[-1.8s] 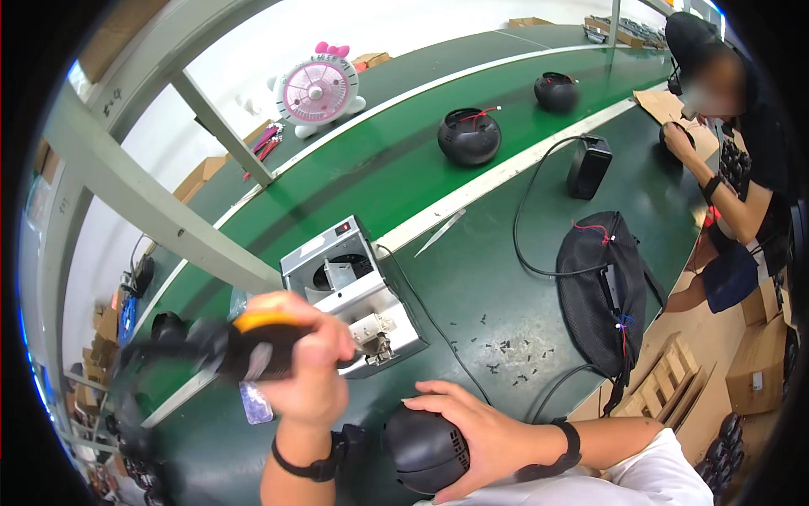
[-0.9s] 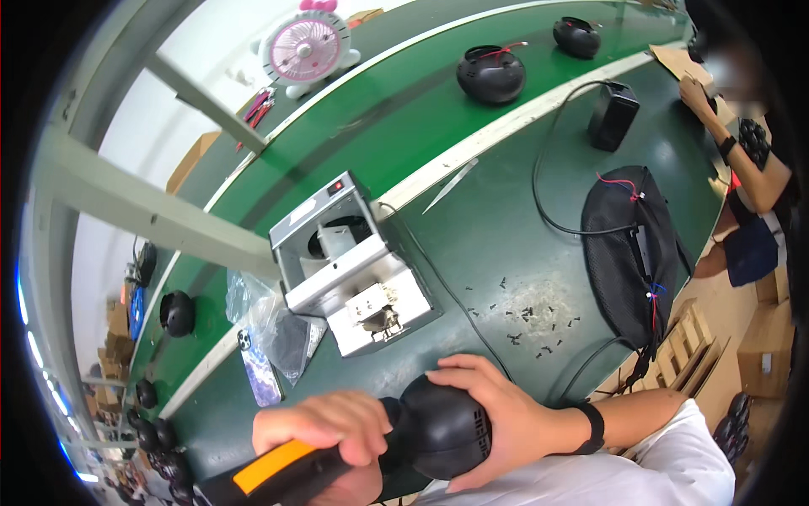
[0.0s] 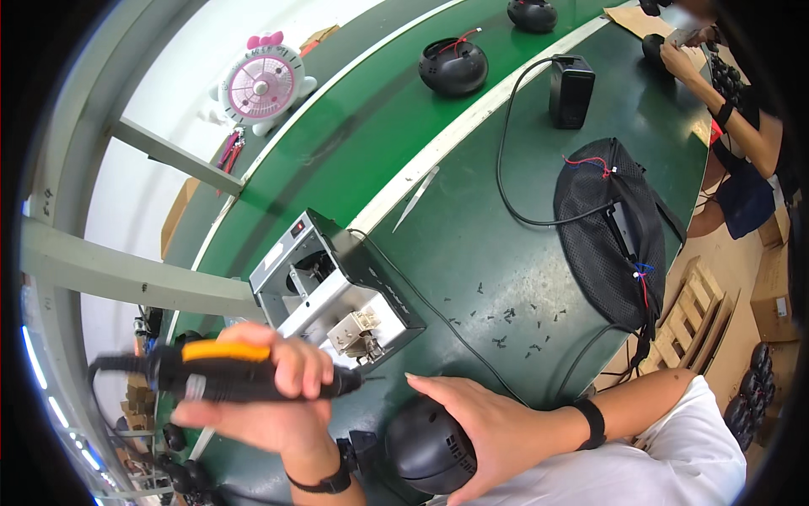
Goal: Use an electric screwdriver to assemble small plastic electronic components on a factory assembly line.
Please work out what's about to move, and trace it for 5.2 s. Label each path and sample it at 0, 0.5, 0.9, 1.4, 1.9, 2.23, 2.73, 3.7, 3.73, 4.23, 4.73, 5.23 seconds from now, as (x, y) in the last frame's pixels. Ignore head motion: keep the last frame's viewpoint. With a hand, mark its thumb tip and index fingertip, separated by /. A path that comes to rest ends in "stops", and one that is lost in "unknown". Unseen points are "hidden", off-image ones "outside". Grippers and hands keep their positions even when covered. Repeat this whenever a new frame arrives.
black and orange electric screwdriver: (240, 373) (273, 492) (324, 493) (294, 473) (222, 357) (209, 390) (271, 375) (210, 363) (199, 373) (270, 385) (271, 448) (330, 438)
round black plastic housing: (430, 445) (420, 447) (426, 443) (439, 438) (434, 434) (423, 439) (416, 440) (440, 433) (440, 430) (435, 426) (451, 432) (465, 386)
left hand: (173, 433)/(246, 339) outside/(313, 489) outside/(344, 492) outside/(313, 444) (157, 403)/(224, 314) (143, 393)/(204, 353) (220, 367)/(278, 359) (158, 357)/(231, 314) (146, 369)/(206, 330) (198, 381)/(277, 378) (228, 444)/(313, 486) (357, 452)/(345, 422)
right hand: (457, 496)/(419, 379) (446, 496)/(405, 378) (450, 488)/(403, 388) (467, 474)/(430, 404) (455, 475)/(415, 390) (447, 474)/(396, 391) (435, 474)/(386, 398) (461, 477)/(416, 402) (462, 476)/(417, 400) (450, 471)/(415, 388) (469, 475)/(415, 408) (488, 429)/(452, 340)

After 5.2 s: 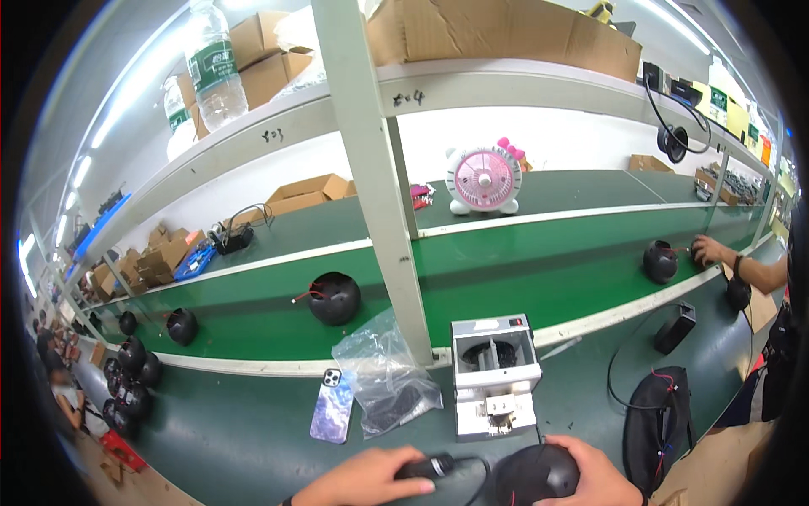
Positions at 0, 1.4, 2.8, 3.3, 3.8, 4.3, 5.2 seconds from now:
black and orange electric screwdriver: (415, 469) (392, 494) (439, 468) (484, 459) (408, 476) (547, 354) (506, 467)
round black plastic housing: (537, 478) (593, 266) stops
round black plastic housing: (334, 299) (508, 488) (482, 499) (474, 502) (487, 501) outside (495, 504)
left hand: (431, 491)/(421, 465) outside/(487, 481) outside/(486, 435) (441, 502)/(485, 436) outside/(451, 441) (487, 356)/(521, 341) outside/(520, 449)
right hand: outside/(553, 443) (569, 454)/(548, 418) outside/(512, 458) outside/(515, 456) outside/(517, 460) outside/(533, 466) outside/(528, 465)

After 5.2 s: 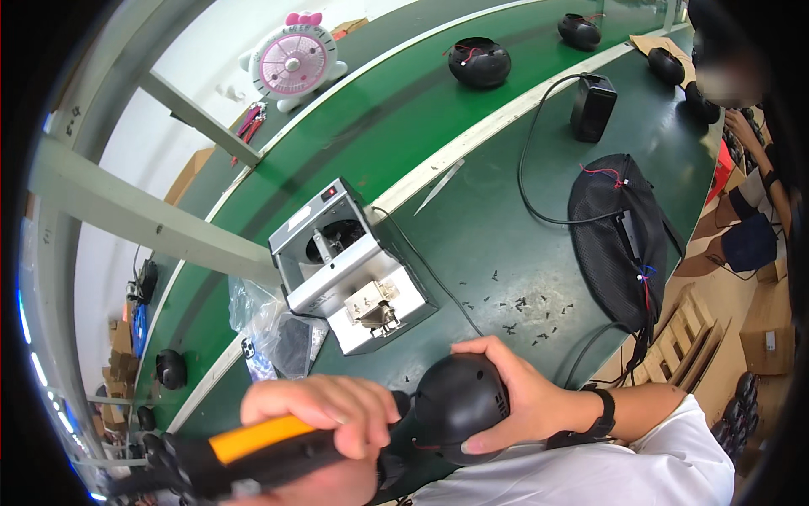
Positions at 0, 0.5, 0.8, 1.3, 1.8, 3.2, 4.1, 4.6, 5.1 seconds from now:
black and orange electric screwdriver: (278, 452) (357, 474) (212, 356) (223, 471) (395, 457) (212, 484) (288, 410) (259, 277) (244, 369)
round black plastic housing: (459, 402) (454, 402) (445, 410) (435, 412) (429, 407) (429, 430) (422, 441) (438, 427) (442, 418)
left hand: outside/(310, 410) outside/(368, 456) (144, 439)/(246, 311) unknown
right hand: (465, 447)/(458, 353) (455, 448)/(455, 353) (447, 452)/(444, 357) (435, 459)/(436, 362) (428, 452)/(438, 358) (445, 474)/(409, 381) (433, 457)/(413, 400) (445, 467)/(413, 380) (456, 462)/(418, 375)

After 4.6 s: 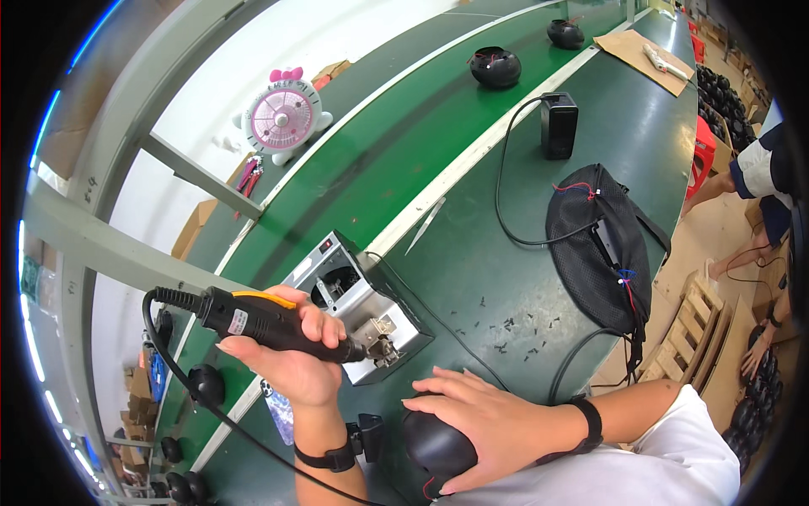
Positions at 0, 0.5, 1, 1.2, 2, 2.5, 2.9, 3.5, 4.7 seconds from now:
black and orange electric screwdriver: (272, 323) (265, 394) (281, 402) (275, 409) (264, 420) (238, 432) (203, 377) (224, 417) (228, 465)
round black plastic housing: (440, 441) (445, 432) (435, 431) (433, 435) (437, 431) (455, 377) (461, 426) (454, 429) (472, 420)
left hand: (212, 345)/(294, 294) (200, 388)/(268, 366) (220, 396)/(301, 384) (214, 410)/(292, 398) (209, 420)/(288, 401) (186, 429)/(224, 403) (156, 424)/(225, 333) (163, 407)/(227, 363) (198, 476)/(230, 454)
right hand: (451, 478)/(413, 402) (460, 472)/(417, 397) (451, 472)/(403, 397) (446, 473)/(397, 401) (454, 469)/(399, 407) (468, 416)/(415, 366) (472, 473)/(430, 392) (461, 470)/(429, 390) (500, 457)/(432, 392)

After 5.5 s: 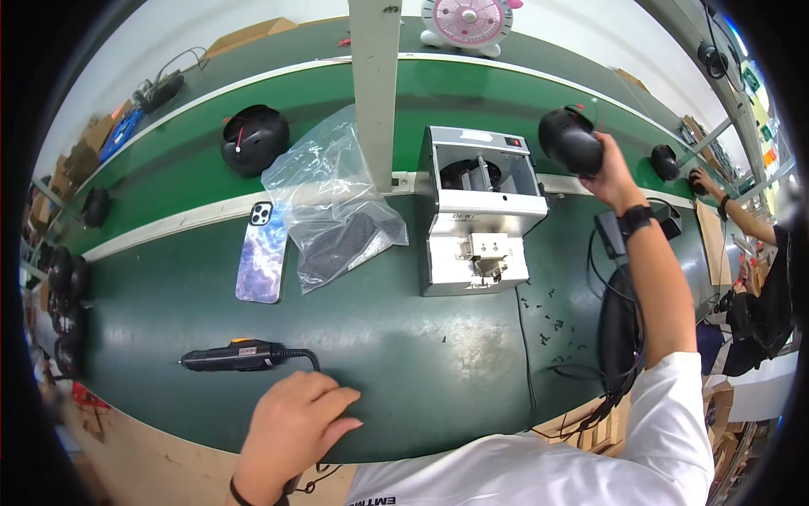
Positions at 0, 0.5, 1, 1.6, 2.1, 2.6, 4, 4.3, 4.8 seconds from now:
round black plastic housing: (255, 139) (255, 139) (255, 139) (255, 139) (301, 122) (255, 133) (474, 385) (485, 405) (511, 394)
left hand: (339, 415)/(331, 389) (415, 374)/(407, 366) (468, 344)/(469, 337) (326, 233)/(315, 229) (321, 121)/(286, 104) (265, 96)/(251, 99) (462, 407)/(436, 312) (437, 457)/(411, 346) (266, 388)/(239, 331)
right hand: (593, 133)/(582, 140) (555, 250)/(579, 269) (624, 362)/(632, 367) (514, 353)/(555, 292) (522, 298)/(518, 275) (528, 327)/(531, 288) (526, 361)/(534, 296) (484, 457)/(484, 345) (493, 447)/(504, 343)

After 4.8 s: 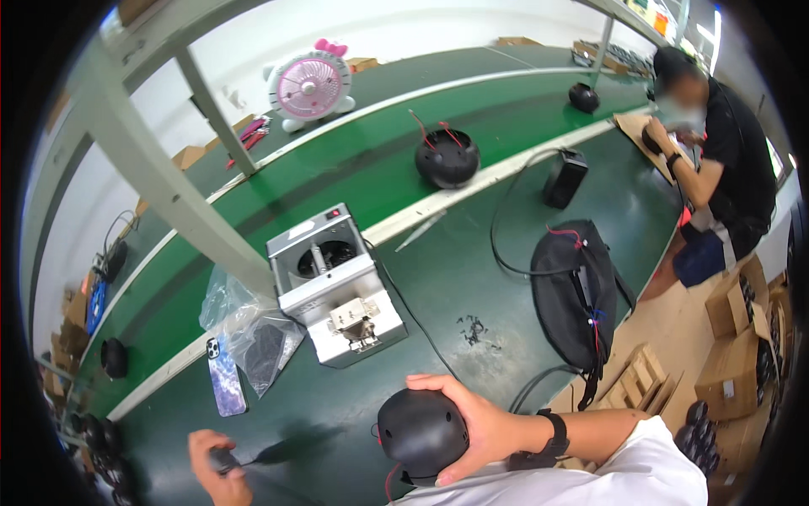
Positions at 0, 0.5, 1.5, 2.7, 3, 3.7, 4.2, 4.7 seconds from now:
black and orange electric screwdriver: (224, 462) (292, 282) (194, 433) (338, 424) (220, 366) (311, 418) (393, 429) (266, 395)
round black plastic housing: (422, 433) (432, 427) (425, 410) (419, 396) (416, 403) (407, 410) (408, 401) (432, 416)
left hand: (240, 472)/(219, 439) (260, 314)/(283, 229) outside/(197, 382) (353, 488)/(335, 422) (155, 399)/(273, 315) (166, 458)/(358, 403) (415, 457)/(386, 462) (188, 408)/(277, 345)
right hand: (436, 480)/(412, 385) (435, 476)/(422, 383) (427, 469)/(421, 371) (407, 448)/(417, 360) (405, 453)/(412, 367) (393, 461)/(400, 371) (387, 455)/(410, 368) (430, 475)/(408, 366)

